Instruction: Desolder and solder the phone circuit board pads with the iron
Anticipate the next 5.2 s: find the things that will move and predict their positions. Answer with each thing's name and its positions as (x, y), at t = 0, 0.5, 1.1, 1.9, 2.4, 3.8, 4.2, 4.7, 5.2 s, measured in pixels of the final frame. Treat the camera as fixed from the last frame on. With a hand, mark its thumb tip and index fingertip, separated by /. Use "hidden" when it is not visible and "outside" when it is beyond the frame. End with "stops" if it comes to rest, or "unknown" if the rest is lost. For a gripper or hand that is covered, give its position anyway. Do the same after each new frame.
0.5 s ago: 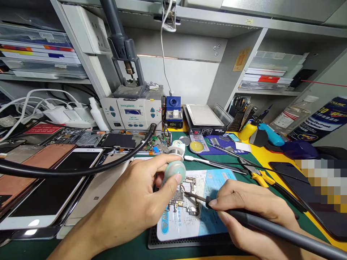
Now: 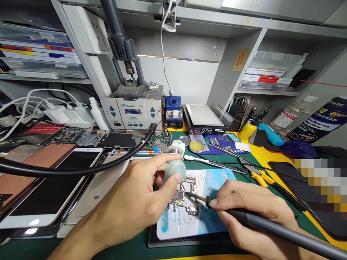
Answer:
grey soldering iron: (259, 222) (260, 223) (260, 224) (260, 224) (258, 213) (240, 217) (258, 204) (279, 164) (273, 168)
pale green desoldering wick spool: (175, 172) (176, 172) (176, 172) (177, 174) (169, 162) (171, 162) (170, 161) (178, 166) (182, 166)
phone circuit board: (183, 197) (183, 197) (183, 197) (183, 197) (183, 197) (185, 199) (189, 194) stops
left hand: (184, 172)/(184, 165) (183, 172)/(183, 166) (182, 174)/(183, 165) (187, 173)/(186, 163) (177, 165)/(175, 154) (184, 161)/(174, 153) (183, 158)/(171, 152) (187, 163)/(178, 159) (194, 163)/(186, 160)
right hand: (221, 208)/(209, 212) (223, 209)/(210, 214) (224, 211)/(211, 216) (223, 210)/(210, 214) (226, 201)/(217, 208) (206, 224)/(204, 187) (225, 194)/(219, 174) (245, 157)/(252, 177) (236, 169)/(233, 174)

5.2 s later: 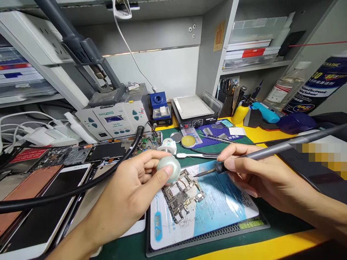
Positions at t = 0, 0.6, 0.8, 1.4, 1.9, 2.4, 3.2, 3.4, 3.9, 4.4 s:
grey soldering iron: (263, 154) (253, 157) (253, 158) (256, 159) (254, 158) (245, 168) (250, 186) (249, 187) stops
pale green desoldering wick spool: (169, 169) (164, 174) (161, 186) (161, 189) (165, 177) (166, 174) stops
left hand: (178, 164)/(175, 160) (164, 181)/(160, 170) (162, 188)/(163, 181) (182, 171)/(174, 158) (172, 176)/(167, 171) (173, 168)/(169, 161) (174, 170)/(171, 161) (176, 169)/(173, 160) stops
right hand: (224, 162)/(224, 166) (222, 163)/(226, 168) (224, 165)/(227, 170) (226, 167)/(226, 172) (225, 164)/(229, 173) (210, 176)/(212, 180) (218, 190)/(217, 197) (217, 190)/(215, 197) (220, 190)/(216, 200) (220, 191)/(214, 197)

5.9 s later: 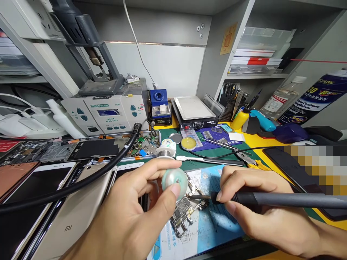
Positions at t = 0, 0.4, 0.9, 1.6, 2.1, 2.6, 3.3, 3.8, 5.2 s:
grey soldering iron: (262, 199) (264, 195) (262, 192) (261, 185) (263, 203) (261, 203) (261, 203) stops
pale green desoldering wick spool: (175, 183) (173, 179) (167, 176) (168, 177) (168, 178) (169, 179) stops
left hand: (186, 178)/(177, 168) (187, 175)/(177, 166) (178, 167)/(171, 161) (182, 169)/(174, 161) (178, 170)/(170, 164) (179, 169)/(170, 164) (180, 172)/(172, 166) stops
right hand: (225, 202)/(223, 208) (226, 195)/(227, 206) (224, 192)/(223, 198) (224, 181)/(229, 188) (226, 198)/(230, 204) (226, 198)/(228, 205) (227, 196)/(230, 206) (225, 196)/(231, 206) (223, 200)/(230, 205)

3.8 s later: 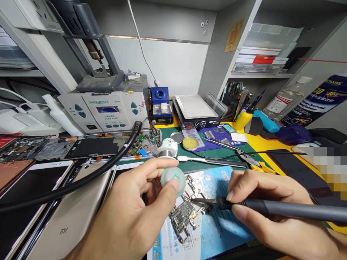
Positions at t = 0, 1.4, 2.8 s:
grey soldering iron: (271, 208) (272, 209) (276, 236)
right hand: (229, 200)/(236, 211) (227, 203)/(236, 210) (240, 214)/(240, 226)

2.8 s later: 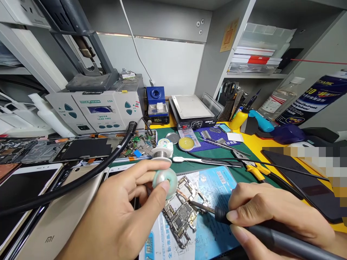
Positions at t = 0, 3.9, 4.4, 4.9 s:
grey soldering iron: (270, 238) (273, 216) (268, 190) (268, 179)
right hand: (235, 215)/(235, 229) (234, 203)/(243, 216) (223, 187)/(242, 195) (233, 172)/(245, 187)

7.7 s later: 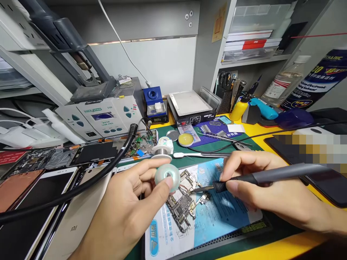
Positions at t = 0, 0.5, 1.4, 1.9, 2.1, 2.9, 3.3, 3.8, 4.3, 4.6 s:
grey soldering iron: (258, 178) (259, 188) (261, 196) (265, 201) (265, 201) (266, 195) (267, 197) (265, 200) (267, 201) (269, 201)
left hand: (179, 172)/(166, 163) (181, 173)/(169, 164) (181, 174)/(171, 165) (181, 175)/(175, 166) (181, 175)/(176, 168) (180, 178)/(173, 165) (180, 175)/(171, 166) (179, 177)/(175, 173) (179, 179)/(178, 178) (178, 182)/(178, 177)
right hand: (210, 182)/(214, 173) (222, 190)/(224, 196) (226, 193)/(228, 200) (228, 195)/(230, 204) (227, 196)/(229, 203) (226, 190)/(231, 201) (227, 191)/(231, 201) (229, 192)/(229, 204) (229, 192)/(231, 203) (231, 195)/(234, 205)

